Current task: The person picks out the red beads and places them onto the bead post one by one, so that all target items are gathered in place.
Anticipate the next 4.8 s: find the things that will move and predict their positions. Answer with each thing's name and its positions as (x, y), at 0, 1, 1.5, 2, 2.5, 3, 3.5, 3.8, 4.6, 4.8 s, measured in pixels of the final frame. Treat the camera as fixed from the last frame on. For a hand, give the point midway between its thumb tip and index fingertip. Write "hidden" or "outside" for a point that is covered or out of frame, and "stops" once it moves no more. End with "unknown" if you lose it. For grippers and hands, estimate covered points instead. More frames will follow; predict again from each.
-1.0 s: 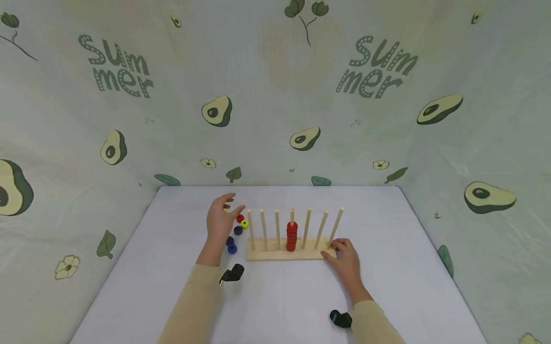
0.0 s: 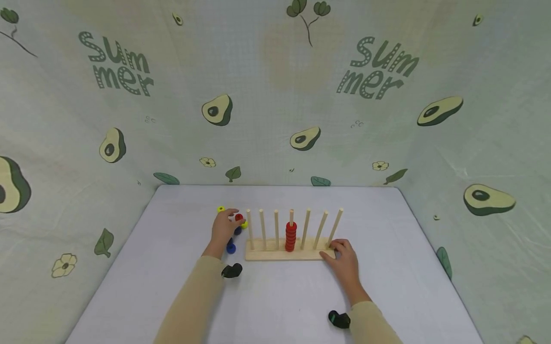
left hand: (241, 218) (237, 218) (238, 219) (238, 220) (239, 222) (240, 225) (240, 224) (235, 220) (235, 209) (236, 206)

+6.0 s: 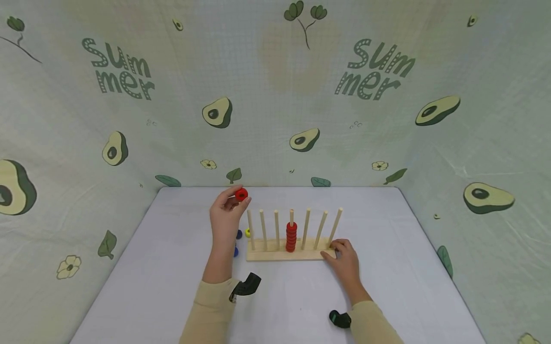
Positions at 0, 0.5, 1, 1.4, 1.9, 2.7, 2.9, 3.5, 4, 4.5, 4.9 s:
red bead: (242, 195) (256, 196) (270, 197) (278, 200) (288, 206) (291, 210) stops
left hand: (246, 194) (263, 194) (274, 197) (284, 201) (293, 207) (295, 212) stops

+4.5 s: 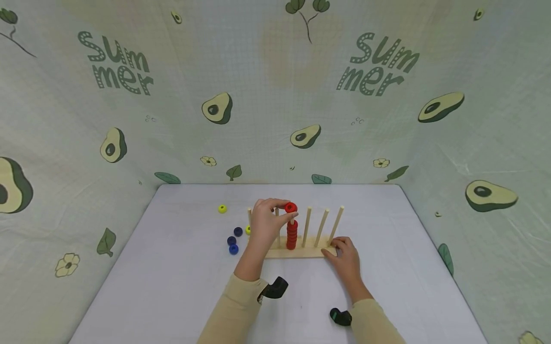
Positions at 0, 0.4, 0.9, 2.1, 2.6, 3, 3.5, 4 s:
red bead: (291, 207) (291, 208) (293, 210) (292, 212) (293, 220) stops
left hand: (295, 210) (295, 211) (296, 213) (294, 214) (291, 213) (287, 211) (270, 209) (253, 215)
right hand: (329, 250) (329, 250) (330, 250) (330, 250) (330, 250) (331, 251) (333, 247) (344, 233)

